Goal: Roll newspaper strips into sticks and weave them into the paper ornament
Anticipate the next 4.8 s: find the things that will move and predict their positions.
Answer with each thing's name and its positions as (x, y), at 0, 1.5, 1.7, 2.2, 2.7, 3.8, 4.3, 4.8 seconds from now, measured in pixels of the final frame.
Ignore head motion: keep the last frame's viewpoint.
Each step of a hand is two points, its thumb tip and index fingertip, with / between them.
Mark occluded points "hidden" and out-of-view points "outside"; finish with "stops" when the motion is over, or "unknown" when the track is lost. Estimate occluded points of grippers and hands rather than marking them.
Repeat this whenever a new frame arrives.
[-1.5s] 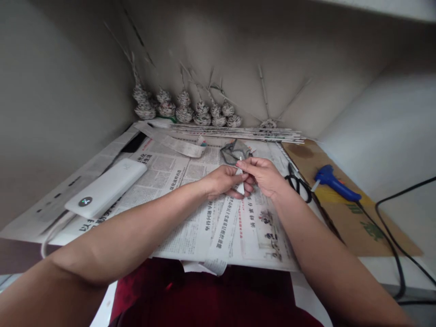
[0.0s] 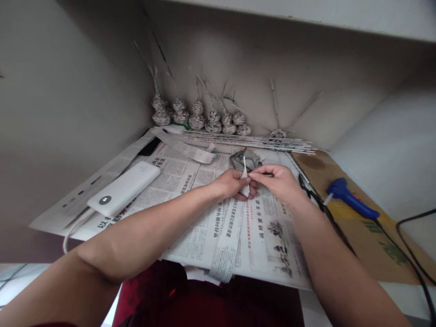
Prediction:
right hand: (252, 174)/(251, 178) (251, 176)/(251, 179) (252, 176)/(251, 179) (251, 177)/(251, 179) (251, 178)/(253, 180) (249, 175)/(253, 180) (264, 166)/(265, 175) (259, 175)/(256, 174)

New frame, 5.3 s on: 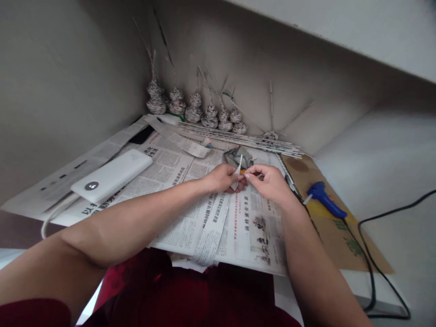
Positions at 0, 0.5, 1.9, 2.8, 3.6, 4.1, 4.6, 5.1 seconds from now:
newspaper strip with a rolled stick end: (236, 183) (238, 185) (242, 192) stops
left hand: (245, 177)/(245, 184) (250, 177)/(251, 184) (256, 190)/(254, 197) stops
right hand: (245, 173)/(244, 177) (258, 167)/(254, 173) (245, 170)/(239, 173) (243, 172)/(239, 174) (247, 169)/(245, 173) (246, 169)/(241, 172) (245, 170)/(246, 174) (247, 170)/(241, 173)

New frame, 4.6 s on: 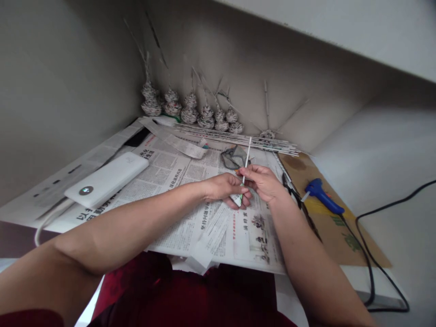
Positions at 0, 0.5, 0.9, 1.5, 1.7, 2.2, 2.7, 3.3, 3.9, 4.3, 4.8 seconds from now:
right hand: (243, 170)/(243, 174) (244, 169)/(239, 172) (242, 172)/(239, 174) (245, 168)/(244, 172) (244, 170)/(239, 174) (244, 167)/(241, 174) (246, 165)/(243, 166) (244, 168)/(235, 167) (244, 169)/(242, 172) (246, 161)/(246, 171) (255, 162)/(257, 159)

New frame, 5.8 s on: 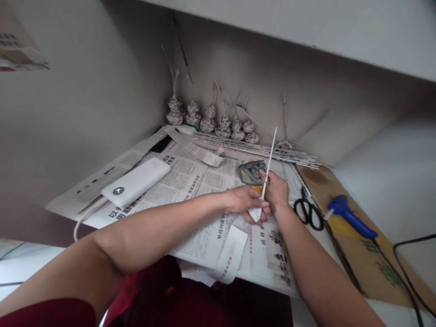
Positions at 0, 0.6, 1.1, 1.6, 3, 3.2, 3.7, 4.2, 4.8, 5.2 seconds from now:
right hand: (262, 173)/(261, 181) (267, 174)/(262, 177) (269, 172)/(264, 166) (274, 172)/(268, 172) (262, 181)/(253, 186) (261, 181)/(254, 187) (259, 179)/(254, 185) (260, 178)/(260, 185) stops

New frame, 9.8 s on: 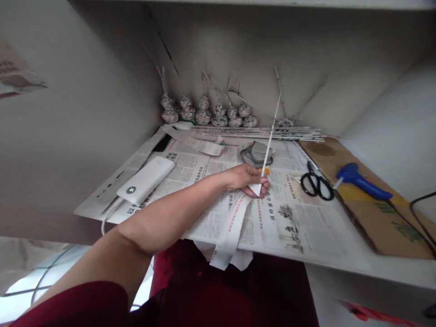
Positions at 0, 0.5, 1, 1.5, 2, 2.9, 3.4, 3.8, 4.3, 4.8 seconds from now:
left hand: (269, 182)/(269, 188) (269, 182)/(270, 189) (273, 175)/(271, 183) (275, 180)/(273, 187) (278, 180)/(275, 188) (274, 181)/(274, 186) stops

